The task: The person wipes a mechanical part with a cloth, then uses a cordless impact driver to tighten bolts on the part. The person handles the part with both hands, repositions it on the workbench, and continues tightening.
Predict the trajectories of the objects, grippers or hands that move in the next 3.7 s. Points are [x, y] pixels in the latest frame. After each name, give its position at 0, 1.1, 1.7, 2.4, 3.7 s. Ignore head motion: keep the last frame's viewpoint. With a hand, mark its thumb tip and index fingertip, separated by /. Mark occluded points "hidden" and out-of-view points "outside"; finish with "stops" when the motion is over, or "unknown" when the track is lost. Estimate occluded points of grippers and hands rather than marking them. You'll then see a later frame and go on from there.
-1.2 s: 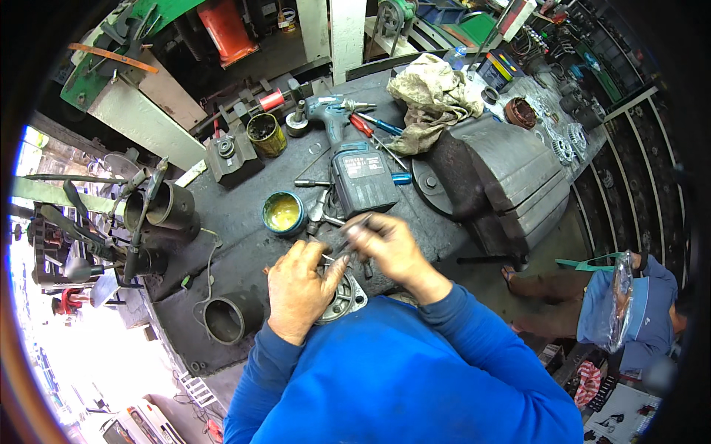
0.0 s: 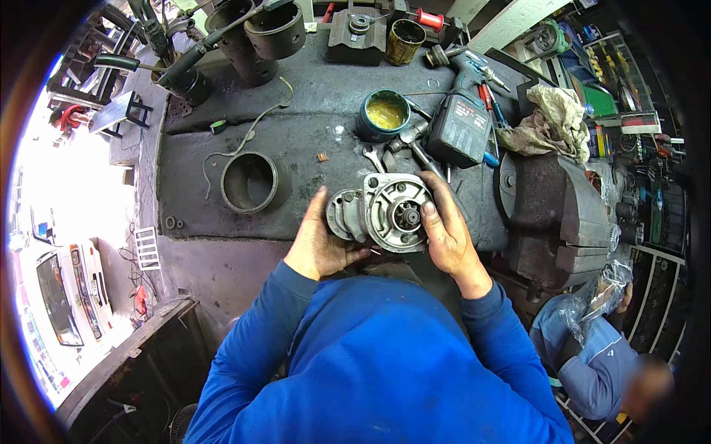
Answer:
metal starter motor: [383, 213] [357, 258] [310, 361] [366, 436] [392, 411]
left hand: [320, 189]/[362, 203] [344, 264]/[351, 240] [324, 360]/[289, 351] outside/[362, 443] [393, 416]/[389, 414]
right hand: [424, 202]/[421, 174] [397, 262]/[400, 238] [315, 345]/[321, 340] [346, 425]/[356, 425] [361, 348]/[358, 342]

